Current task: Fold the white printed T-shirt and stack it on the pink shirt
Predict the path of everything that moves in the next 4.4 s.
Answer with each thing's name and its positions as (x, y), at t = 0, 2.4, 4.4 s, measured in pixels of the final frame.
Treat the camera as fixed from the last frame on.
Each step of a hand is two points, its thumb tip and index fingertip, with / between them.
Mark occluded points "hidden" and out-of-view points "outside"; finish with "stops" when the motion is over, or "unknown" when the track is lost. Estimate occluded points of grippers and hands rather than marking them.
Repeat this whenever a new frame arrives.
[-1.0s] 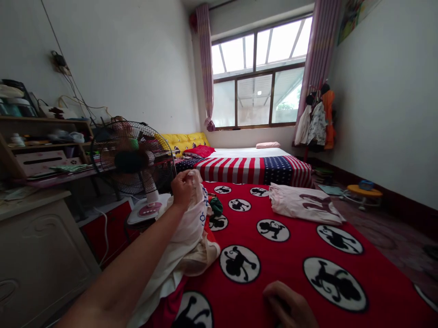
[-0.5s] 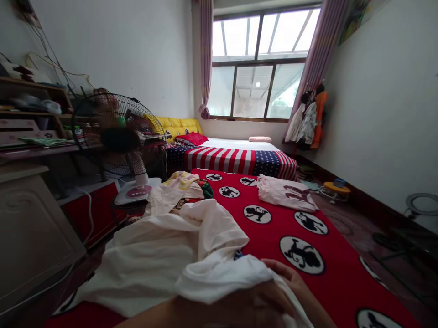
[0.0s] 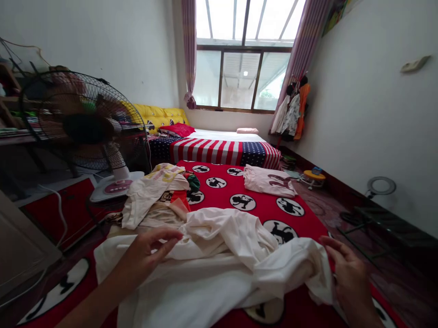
white T-shirt with blue print: (219, 264) (219, 262) (326, 315)
right hand: (325, 243)/(324, 238) (278, 186)/(281, 188) outside

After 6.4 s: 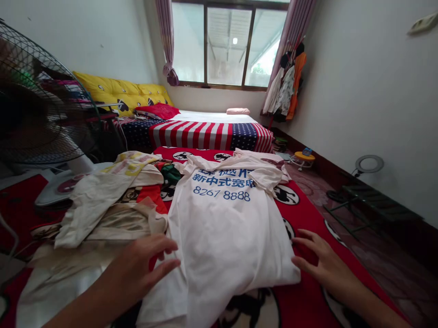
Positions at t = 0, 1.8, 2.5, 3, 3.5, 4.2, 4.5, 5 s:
white T-shirt with blue print: (222, 223) (222, 223) (229, 214) (228, 211) (229, 213) stops
left hand: (176, 259)/(177, 253) (197, 266)/(202, 248) (213, 174)/(213, 165) (218, 179)/(210, 169) (218, 178)/(212, 169) (220, 179)/(213, 171) (220, 179)/(213, 171) (221, 180)/(216, 173)
right hand: (291, 256)/(291, 242) (268, 238)/(261, 222) (253, 188)/(252, 187) (254, 166)/(252, 163) (256, 153)/(257, 154) unknown

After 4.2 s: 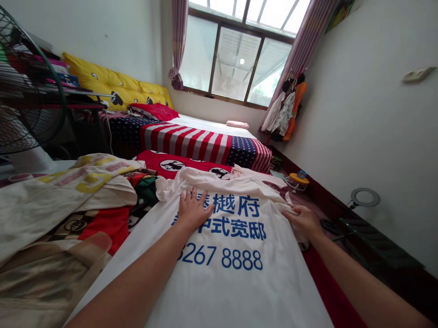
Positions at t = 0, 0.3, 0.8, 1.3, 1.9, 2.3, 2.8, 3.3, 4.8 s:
white T-shirt with blue print: (219, 260) (222, 257) (219, 257) (218, 262) (219, 262) (219, 300) outside (210, 276) (218, 270)
left hand: (213, 204)/(206, 191) (214, 204)/(206, 191) (214, 205)/(210, 194) (215, 206)/(215, 196) (215, 204)/(210, 192) (199, 282)/(201, 242) outside (183, 294)/(186, 253) outside/(118, 294)

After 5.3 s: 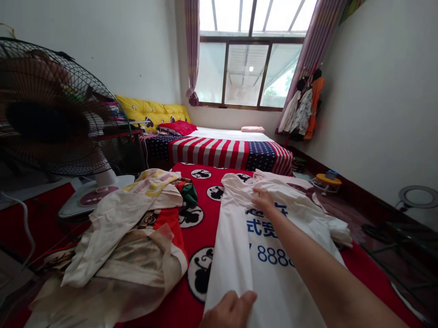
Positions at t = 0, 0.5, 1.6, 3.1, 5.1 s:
white T-shirt with blue print: (270, 260) (268, 254) (266, 251) (258, 247) (288, 299)
right hand: (251, 196)/(252, 191) (244, 180)/(243, 176) (254, 192)/(261, 191) unknown

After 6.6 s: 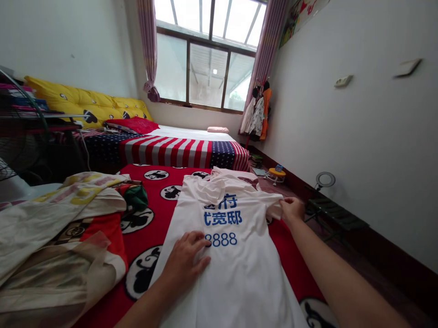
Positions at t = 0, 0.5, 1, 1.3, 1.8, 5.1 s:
white T-shirt with blue print: (222, 251) (222, 249) (222, 250) (223, 248) (225, 251) (203, 303)
left hand: (206, 257)/(212, 246) (205, 256)/(211, 247) (204, 256)/(210, 247) (204, 256)/(211, 247) (218, 244)/(213, 220) (198, 275)/(202, 270)
right hand: (280, 200)/(281, 201) (263, 207)/(260, 204) (245, 195)/(249, 201) (250, 189)/(250, 193) (245, 185)/(245, 187) outside

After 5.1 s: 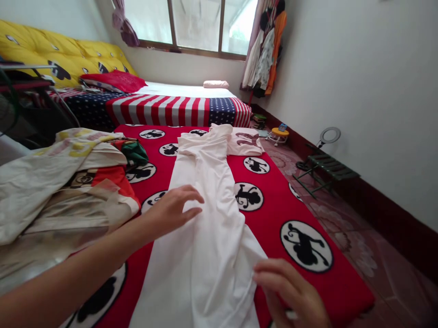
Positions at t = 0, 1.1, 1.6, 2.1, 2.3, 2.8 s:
white T-shirt with blue print: (205, 223) (206, 232) (202, 235) (201, 215) (206, 199) (205, 192)
left hand: (200, 206)/(203, 203) (198, 281)/(199, 268) outside/(204, 299) (196, 248)/(199, 246) (200, 187)/(198, 180) (194, 188)/(197, 187)
right hand: (275, 285)/(259, 275) (279, 309)/(281, 317) (276, 326)/(262, 320) unknown

